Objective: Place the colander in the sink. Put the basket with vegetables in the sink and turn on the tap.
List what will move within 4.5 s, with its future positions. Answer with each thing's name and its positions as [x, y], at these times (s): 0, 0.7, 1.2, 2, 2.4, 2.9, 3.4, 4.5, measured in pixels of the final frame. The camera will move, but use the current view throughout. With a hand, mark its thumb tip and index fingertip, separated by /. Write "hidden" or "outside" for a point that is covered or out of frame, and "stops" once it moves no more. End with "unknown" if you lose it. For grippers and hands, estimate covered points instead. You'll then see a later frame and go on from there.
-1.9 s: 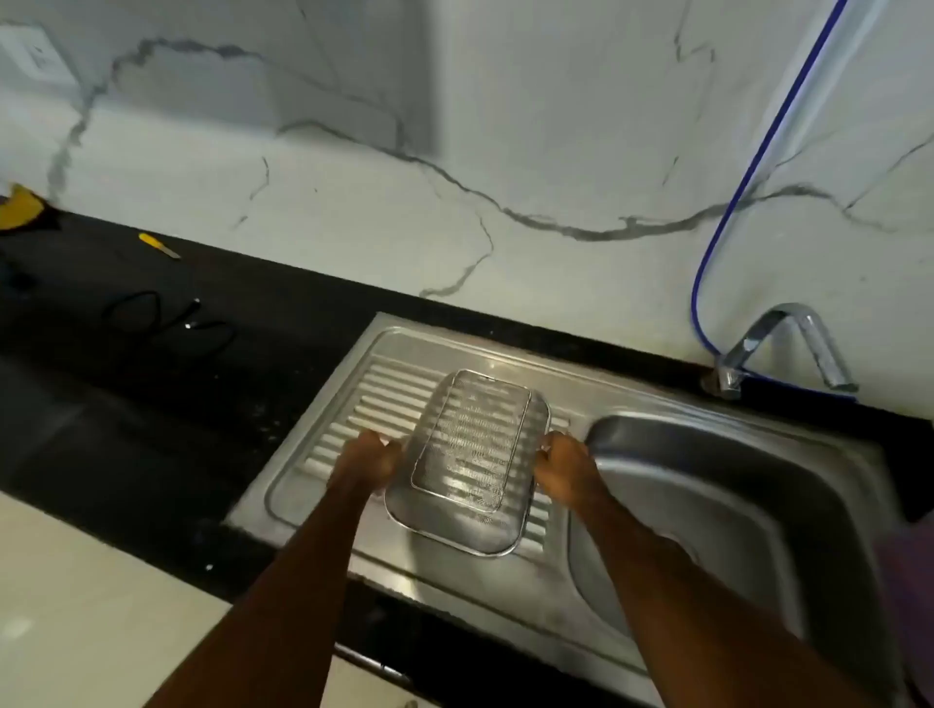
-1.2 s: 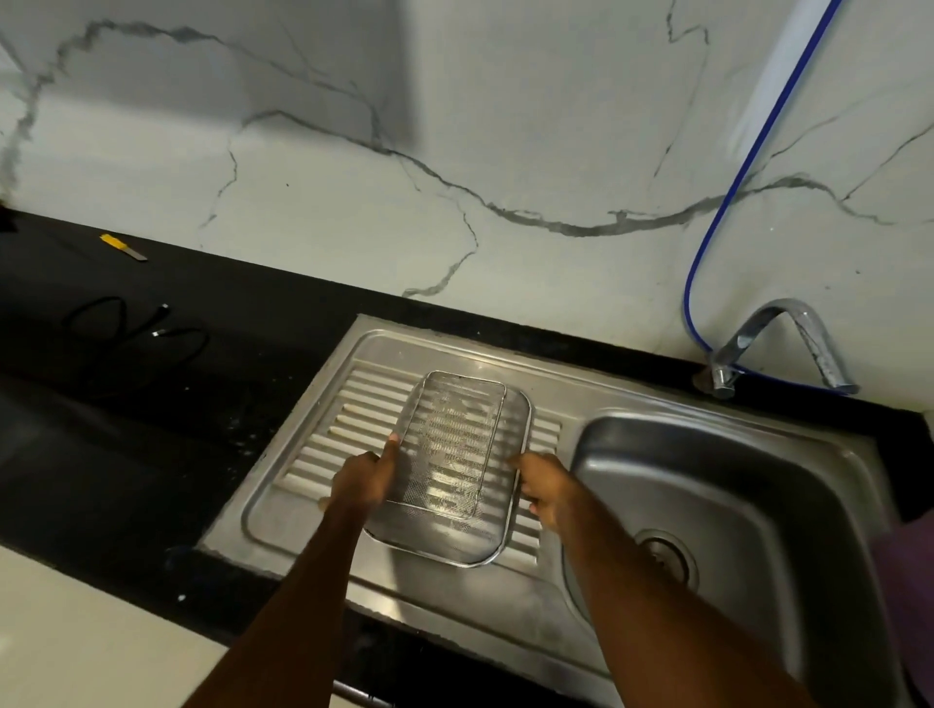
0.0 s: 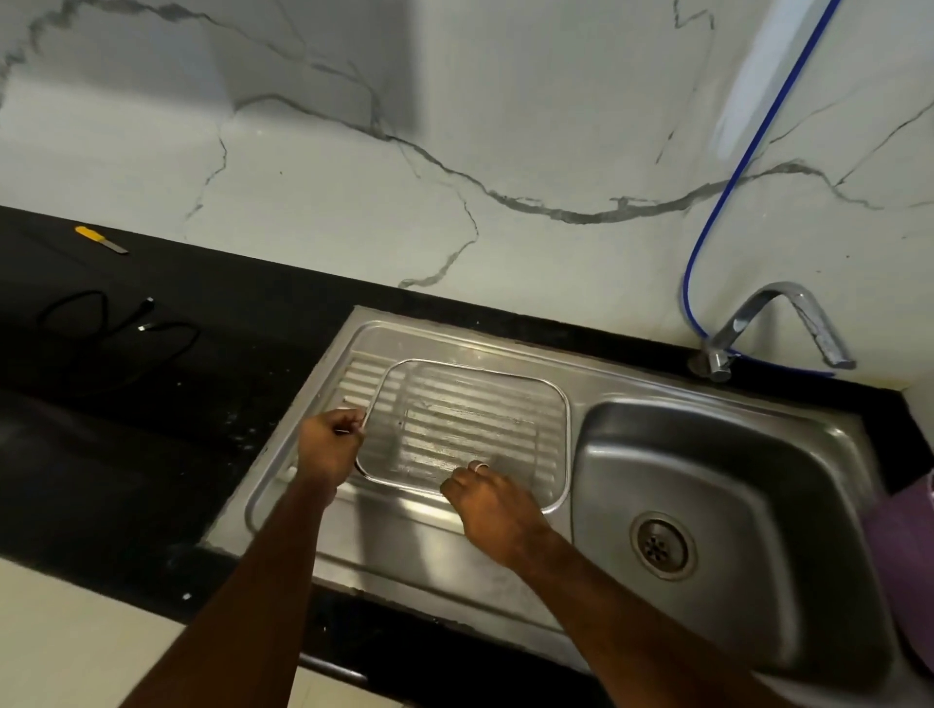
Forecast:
purple plastic vegetable basket: [905, 562] [905, 562] [905, 562] outside [758, 494] [695, 491] [690, 498] [736, 550]
left hand: [360, 437]/[371, 427] [562, 399]/[547, 401] [857, 465]/[845, 465] outside [718, 418]/[726, 450] [642, 439]/[661, 475] [638, 442]/[659, 473] [707, 390]/[709, 393]
right hand: [472, 510]/[456, 512] [585, 445]/[578, 442] outside outside [908, 560]/[879, 570] [781, 509]/[771, 516] [767, 507]/[754, 505] [751, 482]/[749, 484]

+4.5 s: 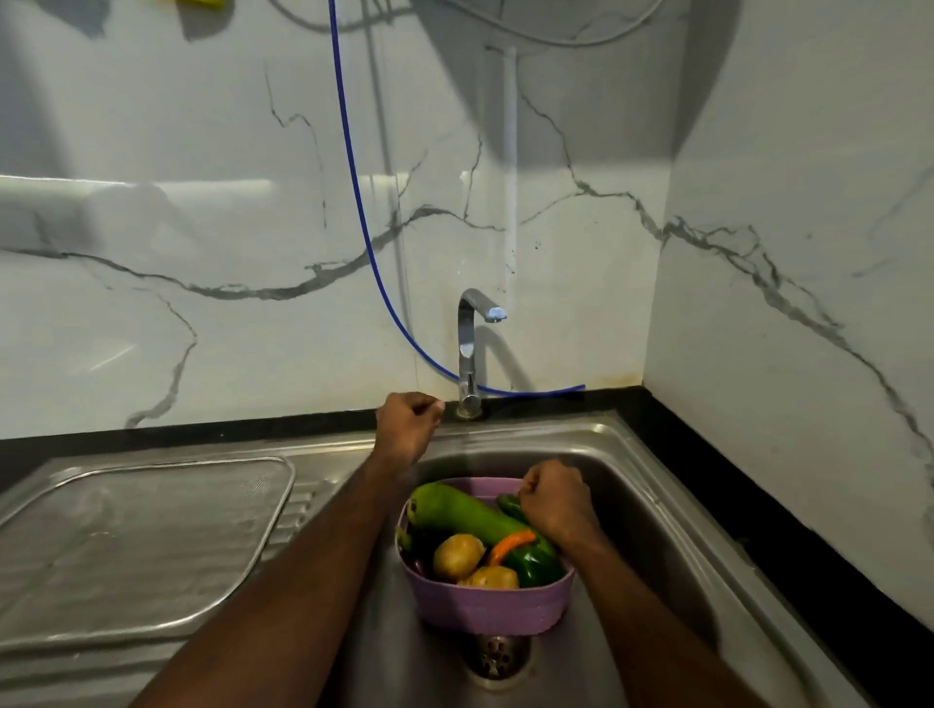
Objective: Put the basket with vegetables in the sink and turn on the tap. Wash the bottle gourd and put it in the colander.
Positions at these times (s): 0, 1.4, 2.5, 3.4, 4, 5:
green bottle gourd: [464, 515] [464, 515] [443, 503] [483, 461] [451, 491] [465, 503]
left hand: [441, 407]/[446, 411] [475, 387]/[467, 383] [428, 507]/[418, 500] [504, 501]/[474, 445] [482, 519]/[468, 486] [464, 474]/[484, 501]
right hand: [522, 492]/[523, 496] [516, 499]/[516, 502] [445, 525]/[451, 482] [525, 392]/[526, 388] [458, 438]/[456, 419] [498, 441]/[494, 412]

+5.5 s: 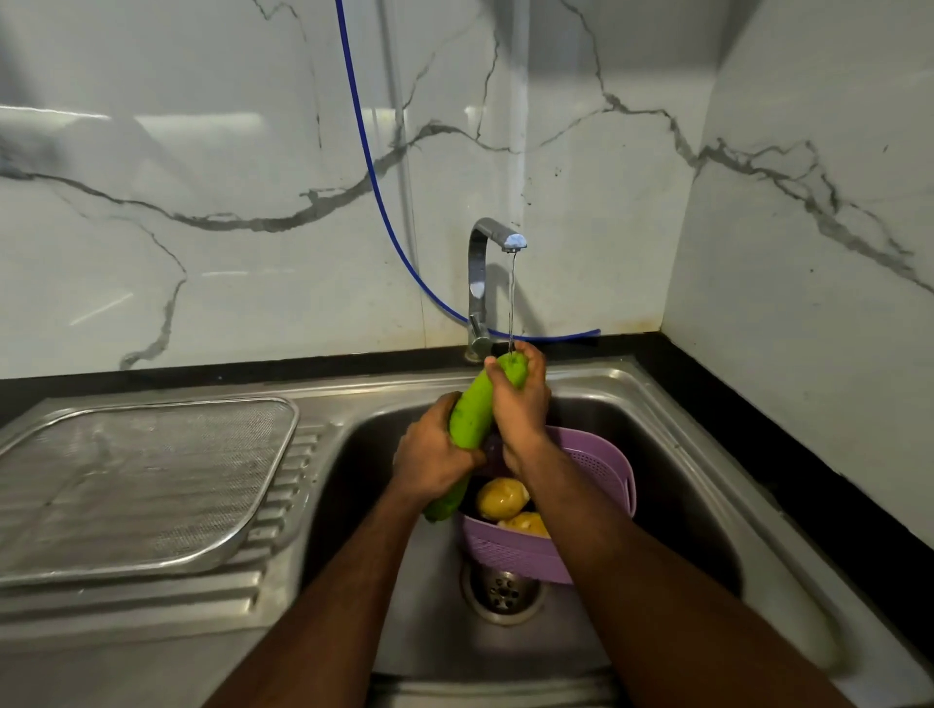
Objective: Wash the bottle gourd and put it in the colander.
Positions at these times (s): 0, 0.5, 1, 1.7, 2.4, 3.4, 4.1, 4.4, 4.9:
green bottle gourd: [471, 423] [485, 428] [493, 406] [565, 377] [544, 373] [464, 410] [464, 428] [469, 429] [483, 419]
left hand: [491, 460]/[466, 398] [488, 416]/[507, 440] [513, 429]/[501, 408] [500, 383]/[522, 403] [527, 440]/[504, 387] [446, 412]/[481, 440] [490, 461]/[482, 428] [495, 454]/[485, 421] [497, 408]/[512, 443]
right hand: [490, 357]/[511, 340] [509, 355]/[481, 372] [484, 352]/[513, 352] [575, 354]/[571, 349] [499, 369]/[545, 363] [510, 355]/[522, 335] [487, 350]/[477, 347] [474, 363]/[468, 359] [518, 340]/[501, 351]

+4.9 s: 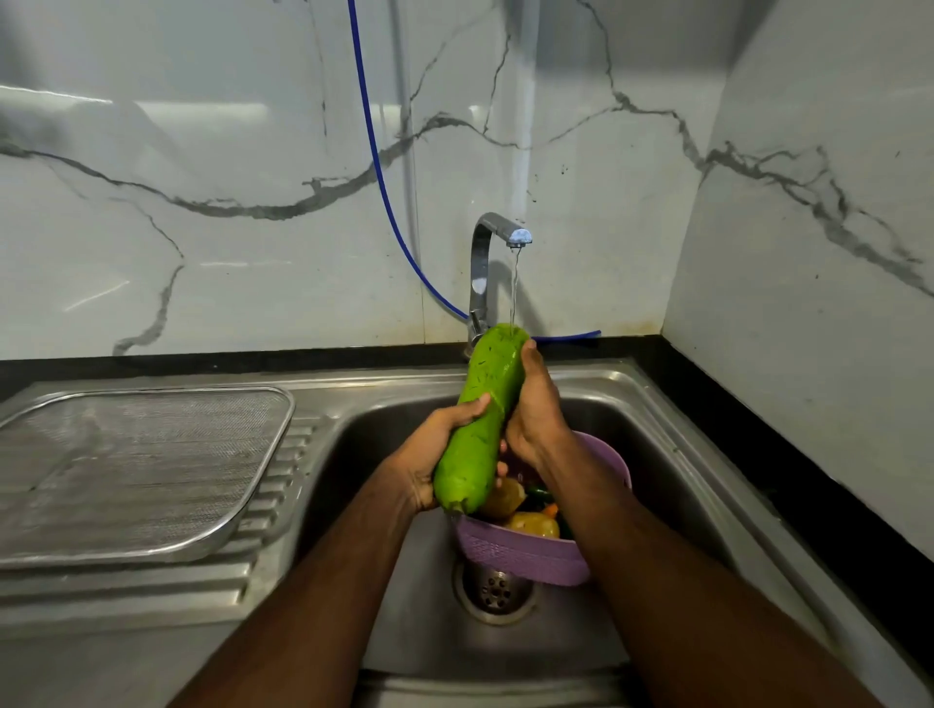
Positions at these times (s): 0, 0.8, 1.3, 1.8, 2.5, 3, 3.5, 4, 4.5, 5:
green bottle gourd: [482, 416] [489, 420] [524, 380] [568, 370] [573, 365] [475, 395] [483, 407] [458, 390] [514, 378] [513, 349]
left hand: [496, 405]/[510, 441] [484, 393]/[506, 414] [503, 407]/[487, 425] [488, 398]/[494, 385] [508, 402]/[503, 384] [481, 431]/[475, 406] [478, 442]/[487, 425] [434, 396]/[485, 423] [481, 392]/[484, 407] [463, 363]/[495, 391]
right hand: [519, 337]/[501, 348] [485, 373]/[538, 342] [522, 343]/[594, 334] [581, 338]/[633, 353] [587, 335]/[643, 350] [469, 366]/[489, 354] [516, 343]/[539, 334] [495, 341]/[506, 317] [535, 330]/[574, 323] [471, 375]/[489, 366]

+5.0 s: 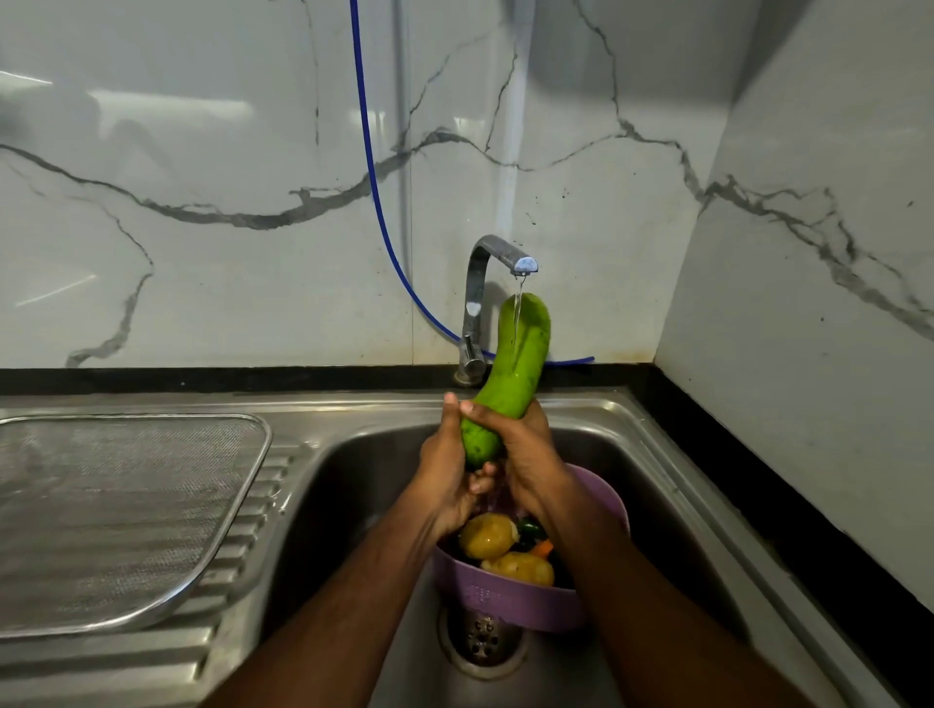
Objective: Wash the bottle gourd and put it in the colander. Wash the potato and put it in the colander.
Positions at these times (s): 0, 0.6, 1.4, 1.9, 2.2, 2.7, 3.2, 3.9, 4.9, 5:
green bottle gourd: [511, 380] [547, 396] [482, 423] [480, 432] [451, 456] [240, 380] [137, 430] [153, 464] [95, 473] [95, 473]
left hand: [458, 394]/[489, 423] [486, 426]/[466, 393] [428, 480]/[416, 458] [375, 421]/[360, 414] [218, 435]/[195, 442] outside outside outside [457, 450]/[466, 453] [470, 452]/[477, 455]
right hand: [465, 407]/[484, 395] [529, 388]/[532, 392] [465, 407]/[490, 405] [442, 425]/[478, 401] [375, 429]/[420, 430] [140, 395]/[193, 342] [6, 470]/[71, 411] [68, 487]/[108, 433] [497, 462]/[483, 458] [494, 482]/[485, 477]

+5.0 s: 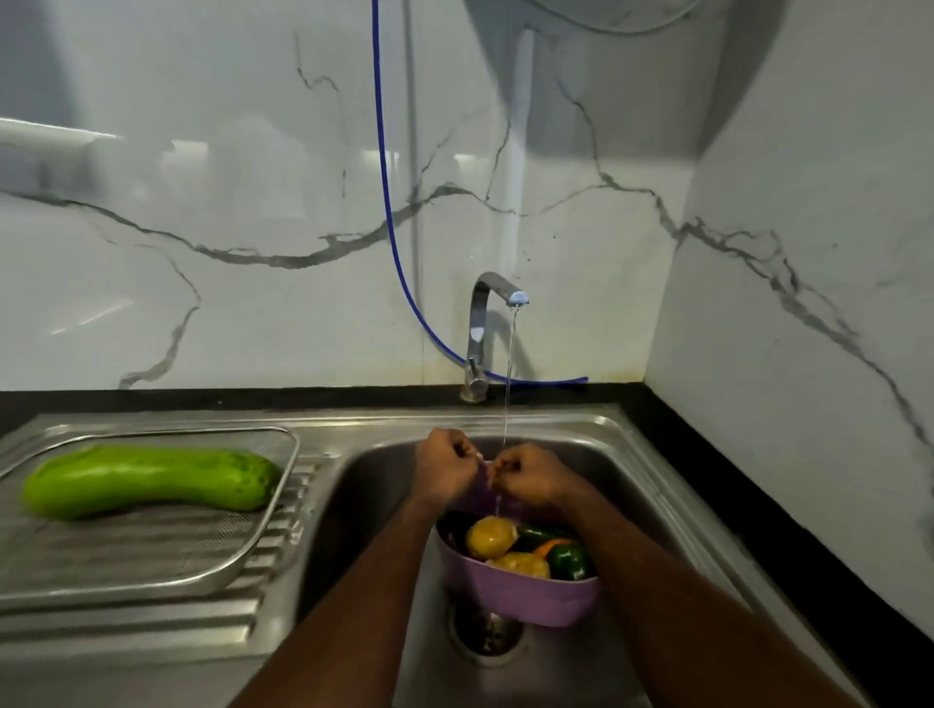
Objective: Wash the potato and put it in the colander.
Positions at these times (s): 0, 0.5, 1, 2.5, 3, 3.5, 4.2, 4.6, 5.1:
yellow potato: [490, 537] [494, 485] [503, 441] [489, 449] [493, 448] [494, 443] [495, 437] [495, 429] [490, 428]
left hand: [474, 461]/[480, 463] [463, 452]/[470, 452] [480, 449]/[499, 449] [489, 453]/[489, 429] [497, 457]/[496, 437] [496, 448]/[489, 429] [483, 436]/[497, 441] [490, 422]/[501, 432] [497, 427]/[510, 444]
right hand: [495, 488]/[487, 483] [481, 487]/[478, 483] [481, 454]/[503, 413] [491, 428]/[482, 423] [494, 429]/[490, 420] [502, 418]/[498, 416] [506, 415]/[491, 412] [501, 407]/[492, 407] [498, 421]/[486, 418]

